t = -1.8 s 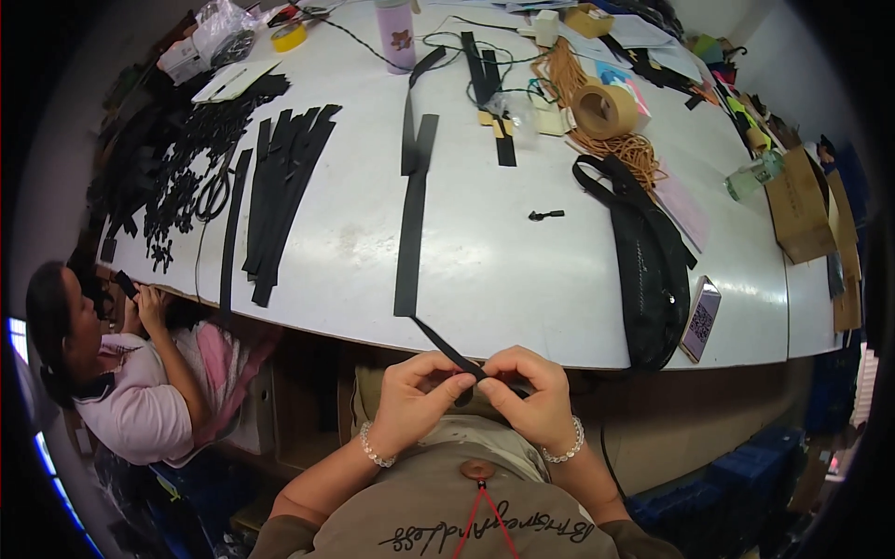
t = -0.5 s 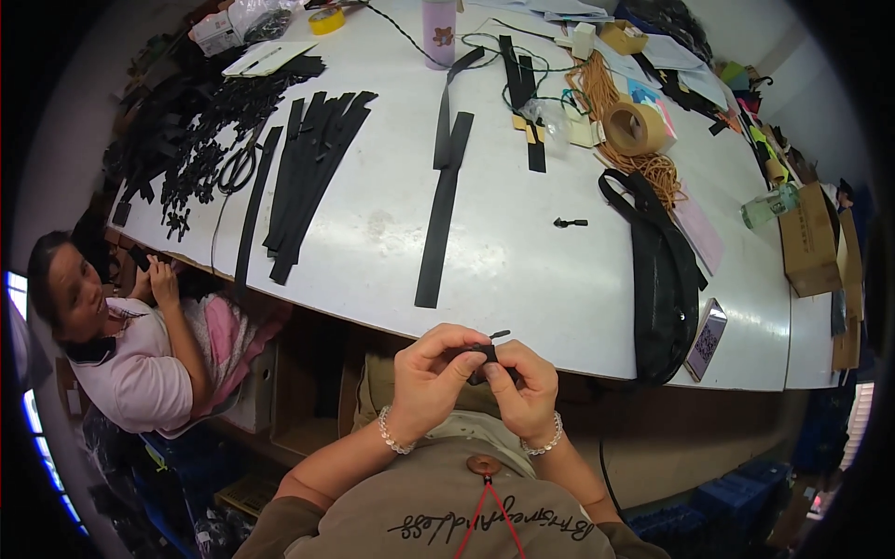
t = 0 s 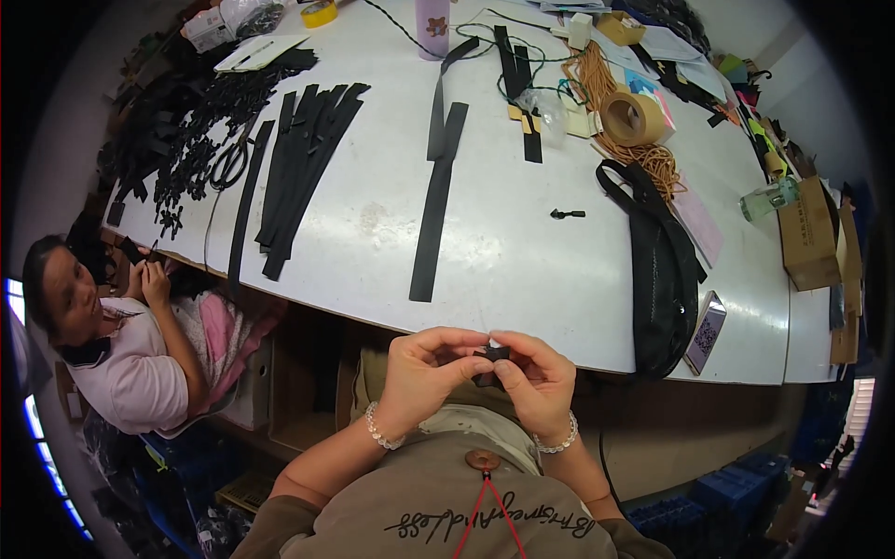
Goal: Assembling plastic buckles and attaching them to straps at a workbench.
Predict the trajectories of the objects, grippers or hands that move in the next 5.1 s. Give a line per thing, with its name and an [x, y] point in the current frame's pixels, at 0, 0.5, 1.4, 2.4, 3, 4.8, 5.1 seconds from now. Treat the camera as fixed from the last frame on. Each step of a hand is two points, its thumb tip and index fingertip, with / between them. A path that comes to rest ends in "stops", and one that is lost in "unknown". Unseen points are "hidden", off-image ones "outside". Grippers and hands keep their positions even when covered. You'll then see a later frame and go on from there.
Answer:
black fabric strap: [488, 362] [494, 369] [489, 373] [489, 375] [491, 373] [494, 371] [491, 381]
left hand: [483, 363]/[487, 339] [482, 363]/[480, 338] [485, 380]/[485, 366] [480, 387]/[469, 382] [485, 391]/[473, 386] [482, 377]/[484, 365] [477, 387]/[482, 378]
right hand: [501, 362]/[499, 338] [499, 366]/[496, 349] [496, 383]/[499, 374] [499, 385]/[501, 376] [500, 387]/[504, 378] [504, 376]/[505, 363] [504, 390]/[506, 381]

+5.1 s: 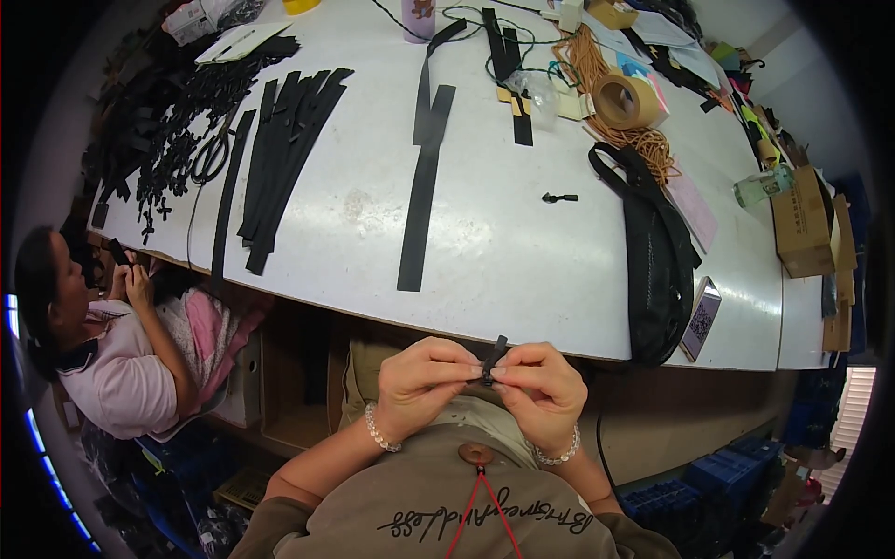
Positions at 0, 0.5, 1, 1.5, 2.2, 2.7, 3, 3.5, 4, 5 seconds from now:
black fabric strap: [485, 373] [482, 373] [479, 370] [479, 373] [488, 378] [482, 378] [479, 376] [482, 381] [479, 385] [485, 394]
small black slider with pull tab: [496, 351] hidden hidden hidden [495, 363] [484, 363] [481, 363] [486, 361] [483, 362] [477, 365]
left hand: [471, 379]/[476, 370] [475, 359]/[478, 364] [473, 351]/[476, 354] [475, 349]/[477, 353] [475, 385]/[477, 378] [473, 381]/[471, 374] [470, 375]/[468, 369] [478, 391]/[485, 374] stops
right hand: [499, 382]/[501, 373] [496, 360]/[493, 362] [493, 352]/[491, 357] [496, 352]/[495, 355] [496, 389]/[502, 382] [494, 386]/[496, 380] [486, 388]/[487, 378] [488, 387]/[493, 382] [487, 389]/[490, 385] [494, 395]/[492, 385]

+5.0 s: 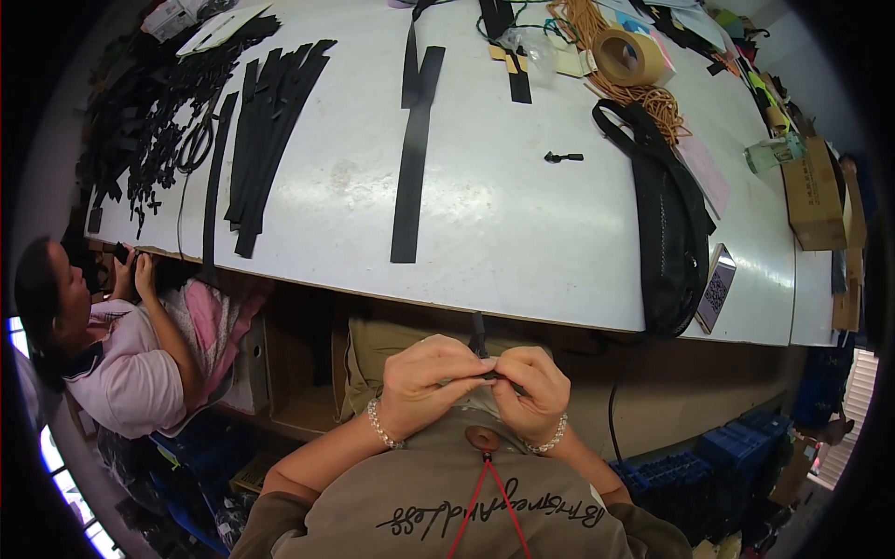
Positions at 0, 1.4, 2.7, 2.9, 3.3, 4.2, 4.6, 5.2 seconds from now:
black fabric strap: [488, 372] [493, 347] [478, 345] [478, 344] [479, 346] [480, 349] [481, 348] [488, 360]
left hand: [483, 375]/[489, 361] [483, 351]/[489, 332] [471, 322]/[476, 323] [473, 322]/[477, 323] [472, 324]/[476, 324] [471, 332]/[474, 327] [471, 341]/[473, 332] [478, 361]/[477, 358]
right hand: [499, 372]/[495, 362] [501, 354]/[505, 347] [495, 324]/[492, 329] [494, 324]/[494, 328] [495, 323]/[493, 327] [494, 332]/[493, 330] [491, 346]/[495, 342] [493, 363]/[498, 355]

